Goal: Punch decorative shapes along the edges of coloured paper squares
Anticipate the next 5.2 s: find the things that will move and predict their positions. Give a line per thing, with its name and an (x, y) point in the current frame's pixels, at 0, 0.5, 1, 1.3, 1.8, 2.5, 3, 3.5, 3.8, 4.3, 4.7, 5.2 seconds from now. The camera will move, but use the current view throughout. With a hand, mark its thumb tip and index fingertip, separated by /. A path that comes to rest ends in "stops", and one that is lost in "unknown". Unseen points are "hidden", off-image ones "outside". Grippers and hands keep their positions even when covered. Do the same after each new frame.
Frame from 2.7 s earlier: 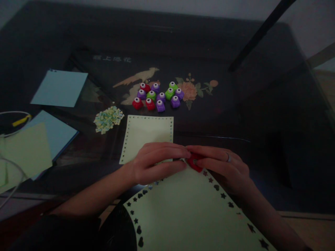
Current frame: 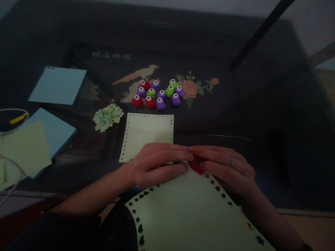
right hand: (202, 171)/(194, 169) (203, 170)/(195, 169) (202, 171)/(197, 169) (202, 171)/(199, 169) (202, 170)/(197, 164) (203, 170)/(199, 160) (203, 170)/(199, 161) (206, 169)/(199, 167) (207, 171)/(200, 166) (204, 170)/(201, 172) stops

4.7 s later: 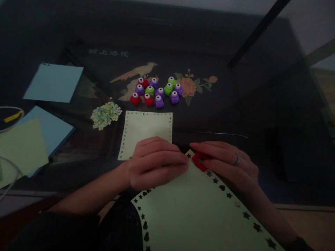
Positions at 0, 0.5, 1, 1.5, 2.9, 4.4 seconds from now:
light green paper square with star and heart punched border: (195, 218) (195, 218) (195, 219) (194, 219) (198, 218) (202, 220)
left hand: (182, 168)/(187, 174) (182, 171)/(188, 174) (183, 171)/(189, 172) (184, 171)/(190, 171) (182, 168)/(191, 168) (183, 170)/(191, 171)
right hand: (203, 168)/(200, 170) (203, 168)/(199, 169) (204, 169)/(200, 169) (203, 168)/(198, 167) (203, 164)/(196, 158) (205, 167)/(198, 168)

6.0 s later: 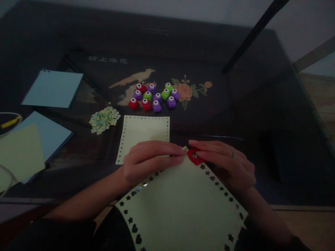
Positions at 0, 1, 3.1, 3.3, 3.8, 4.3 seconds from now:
light green paper square with star and heart punched border: (182, 209) (159, 128) (188, 206) (189, 202) (186, 199) (186, 203)
red craft punch with white button: (196, 156) (190, 146) (188, 146) (187, 147) (186, 151) (187, 153)
left hand: (173, 166)/(189, 164) (170, 138)/(182, 136) (175, 157)/(182, 156) (178, 158)/(184, 156) (179, 160)/(183, 160) (177, 158)/(186, 157)
right hand: (197, 165)/(197, 155) (196, 146)/(189, 140) (194, 161)/(193, 149) (192, 162)/(193, 149) (192, 163)/(191, 151) (192, 165)/(191, 154)

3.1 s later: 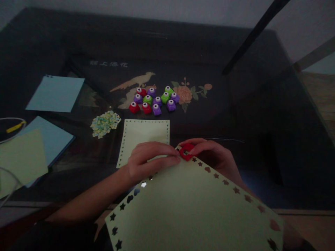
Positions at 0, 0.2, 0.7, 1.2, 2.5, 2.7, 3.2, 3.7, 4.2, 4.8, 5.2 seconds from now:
light green paper square with star and heart punched border: (186, 213) (187, 208) (184, 206) (185, 210) (191, 212) (191, 212) (191, 213) (189, 214) (192, 214) (180, 216) (174, 216)
left hand: (173, 163)/(181, 162) (177, 164)/(183, 162) (178, 165)/(181, 165) (176, 163)/(184, 162) (177, 164)/(184, 162) (176, 164)/(183, 162) (176, 163)/(184, 162) (176, 164)/(183, 162) (175, 164)/(181, 163) (176, 169)/(177, 172) (175, 169)/(179, 173)
right hand: (192, 167)/(191, 155) (191, 167)/(192, 155) (190, 169)/(190, 157) (190, 170)/(190, 159) (188, 171)/(188, 161) (188, 171)/(187, 161) (189, 172)/(187, 160) (187, 171)/(187, 160) (193, 162)/(187, 159) (194, 167)/(192, 161) (193, 167)/(194, 162)

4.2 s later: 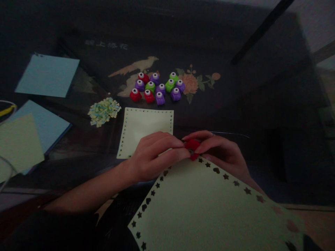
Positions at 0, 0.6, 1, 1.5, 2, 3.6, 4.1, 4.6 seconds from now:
light green paper square with star and heart punched border: (202, 211) (189, 214) (183, 214) (182, 214) (191, 214) (195, 222) (223, 160) (192, 105)
red craft punch with white button: (193, 149) (195, 151) (197, 152) (198, 153) (199, 153) (229, 117) (261, 92) (235, 95)
left hand: (182, 157)/(189, 156) (184, 163)/(185, 166) (184, 163)/(187, 167) (183, 166)/(188, 171) (182, 167)/(187, 171) (197, 217)/(199, 203) (203, 181)/(196, 180) (187, 139)/(182, 150)
right hand: (203, 156)/(197, 153) (203, 161)/(202, 155) (202, 161)/(204, 156) (202, 161)/(203, 154) (203, 160)/(203, 153) (236, 115)/(224, 112) (269, 85)/(255, 87) (236, 92)/(232, 92)

